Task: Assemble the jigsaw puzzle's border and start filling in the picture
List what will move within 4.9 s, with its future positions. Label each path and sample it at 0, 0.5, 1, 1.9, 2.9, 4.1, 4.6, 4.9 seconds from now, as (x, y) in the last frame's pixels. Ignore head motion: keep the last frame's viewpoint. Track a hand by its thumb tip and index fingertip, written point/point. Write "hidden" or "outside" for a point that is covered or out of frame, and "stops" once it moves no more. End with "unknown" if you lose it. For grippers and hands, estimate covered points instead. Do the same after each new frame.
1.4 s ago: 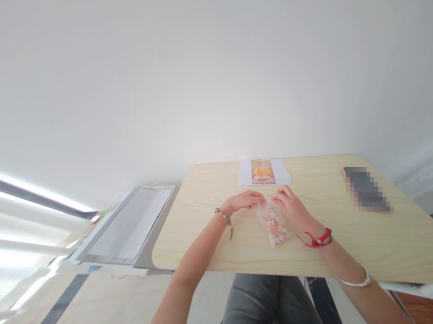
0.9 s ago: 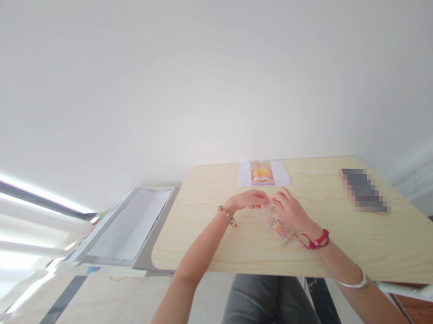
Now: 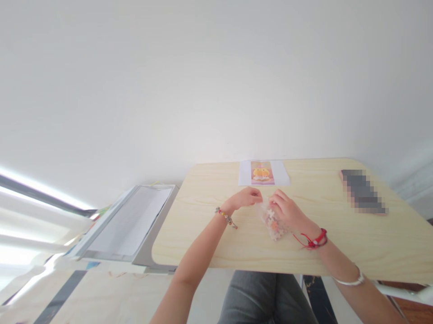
small clear plastic bag: (273, 219) (265, 212) (266, 202) (255, 197) (262, 198) (258, 192) (256, 187) (260, 188)
pile of jigsaw pieces: (275, 226) (266, 221) (258, 213) (256, 199) (264, 201) (272, 208) stops
left hand: (262, 201)/(260, 204) (262, 196)/(262, 201) (264, 222)/(268, 197) (245, 198)/(255, 195) (246, 196)/(256, 195) (243, 185)/(256, 185) (236, 184)/(253, 179) (249, 197)/(255, 178)
right hand: (273, 204)/(271, 208) (276, 206)/(277, 211) (283, 195)/(284, 198) (279, 195)/(276, 195) (272, 198)/(270, 188) (279, 193)/(276, 191) (279, 192)/(276, 191) (274, 196)/(272, 183)

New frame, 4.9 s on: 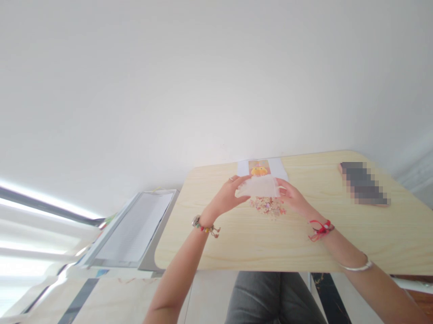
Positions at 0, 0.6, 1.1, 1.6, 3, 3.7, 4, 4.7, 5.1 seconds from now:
small clear plastic bag: (259, 187) (267, 200) (270, 208) (266, 198) (218, 177) (208, 180) stops
left hand: (248, 197)/(253, 178) (264, 194)/(262, 193) (259, 187)/(258, 194) (254, 184)/(254, 187) (212, 187)/(212, 184) (204, 190)/(204, 186) (201, 186)/(201, 187) (259, 202)/(258, 200) (262, 205)/(264, 202)
right hand: (274, 194)/(270, 181) (278, 189)/(286, 194) (278, 190)/(284, 194) (270, 199)/(265, 201) (282, 196)/(280, 188) (238, 207)/(236, 208) (251, 209)/(248, 211) (283, 199)/(280, 196) (270, 204)/(263, 196)

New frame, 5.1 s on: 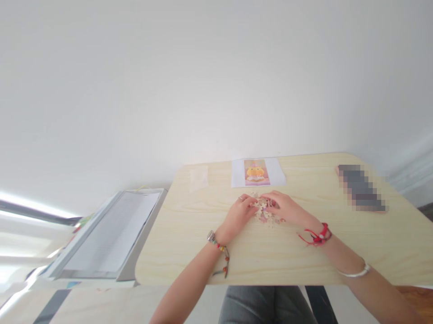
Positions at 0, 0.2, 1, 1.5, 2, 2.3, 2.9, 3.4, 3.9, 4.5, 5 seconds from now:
pink jigsaw piece: hidden hidden hidden hidden hidden hidden hidden (276, 201) (274, 206) (284, 206) (292, 197)
left hand: (257, 209)/(259, 205) (254, 204)/(256, 201) (251, 201)/(253, 202) (254, 206)/(259, 202) (255, 205)/(257, 202) (248, 216)/(249, 204) (244, 221)/(249, 210) (242, 216)/(243, 215) (268, 210)/(271, 207) (278, 206)/(278, 208) (286, 198)/(286, 200)
right hand: (266, 208)/(259, 199) (271, 203)/(264, 199) (268, 207)/(262, 198) (267, 200)/(264, 200) (273, 199)/(270, 198) (288, 213)/(283, 203) (283, 215)/(276, 209) (277, 200)/(276, 205) (276, 208)/(277, 208) (291, 207)/(286, 209) (295, 198)/(293, 201)

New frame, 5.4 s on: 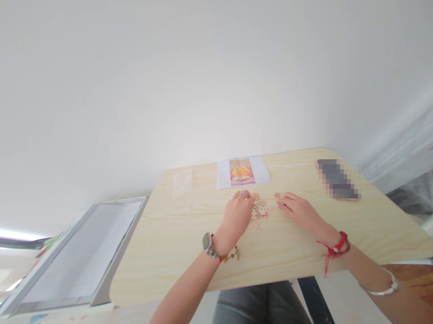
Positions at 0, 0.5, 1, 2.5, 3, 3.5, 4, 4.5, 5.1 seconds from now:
pink jigsaw piece: hidden hidden hidden hidden hidden (268, 212) (272, 207) (275, 196) hidden
left hand: (252, 206)/(255, 206) (254, 219)/(257, 216) (259, 212)/(262, 214) (222, 216)/(225, 209) (242, 223)/(245, 217) (258, 214)/(266, 211) (264, 207)/(266, 209) (257, 199)/(261, 198) (247, 208)/(253, 206)
right hand: (280, 204)/(275, 205) (276, 205)/(273, 210) (273, 210)/(271, 216) (264, 204)/(262, 209) (266, 213)/(266, 216) (269, 211)/(267, 218) (278, 211)/(274, 212) (279, 196)/(278, 200) (268, 200)/(267, 206)

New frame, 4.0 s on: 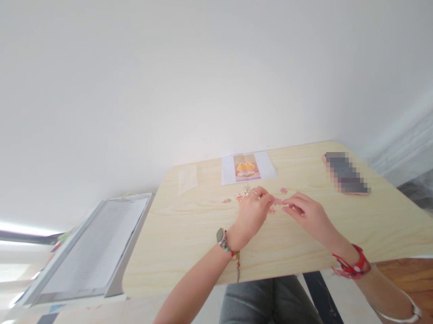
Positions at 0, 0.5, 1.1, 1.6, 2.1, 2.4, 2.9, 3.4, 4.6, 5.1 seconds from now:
pink jigsaw piece: (278, 202) (281, 190) hidden hidden (282, 191) hidden hidden hidden hidden hidden
pink jigsaw piece: hidden hidden hidden hidden hidden hidden hidden (272, 199) (278, 191) (281, 191)
left hand: (270, 201)/(272, 203) (263, 194)/(266, 193) (253, 203)/(258, 201) (273, 198)/(275, 198) (257, 195)/(260, 195) (250, 202)/(253, 202) (257, 207)/(261, 206) (266, 202)/(266, 203) (253, 201)/(256, 200) (257, 213)/(259, 211)
right hand: (284, 206)/(281, 206) (284, 191)/(284, 195) (273, 195)/(273, 201) (285, 195)/(282, 198) (287, 189)/(286, 194) (273, 201)/(269, 205) (271, 199)/(270, 205) (276, 197)/(276, 203) (280, 193)/(276, 195) (269, 208)/(268, 210)

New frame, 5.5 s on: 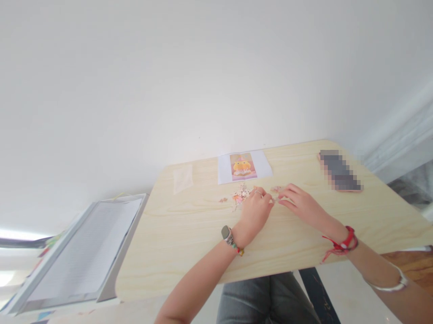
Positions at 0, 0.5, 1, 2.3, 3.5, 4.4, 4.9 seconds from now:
left hand: (270, 204)/(270, 202) (268, 196)/(268, 193) (246, 214)/(247, 207) (255, 206)/(258, 212) (267, 193)/(268, 194) (252, 212)/(255, 208) (258, 205)/(261, 207)
right hand: (281, 200)/(277, 201) (284, 193)/(282, 194) (267, 211)/(264, 211) (265, 204)/(260, 203) (280, 191)/(279, 196) (269, 208)/(269, 210) (272, 207)/(271, 210)

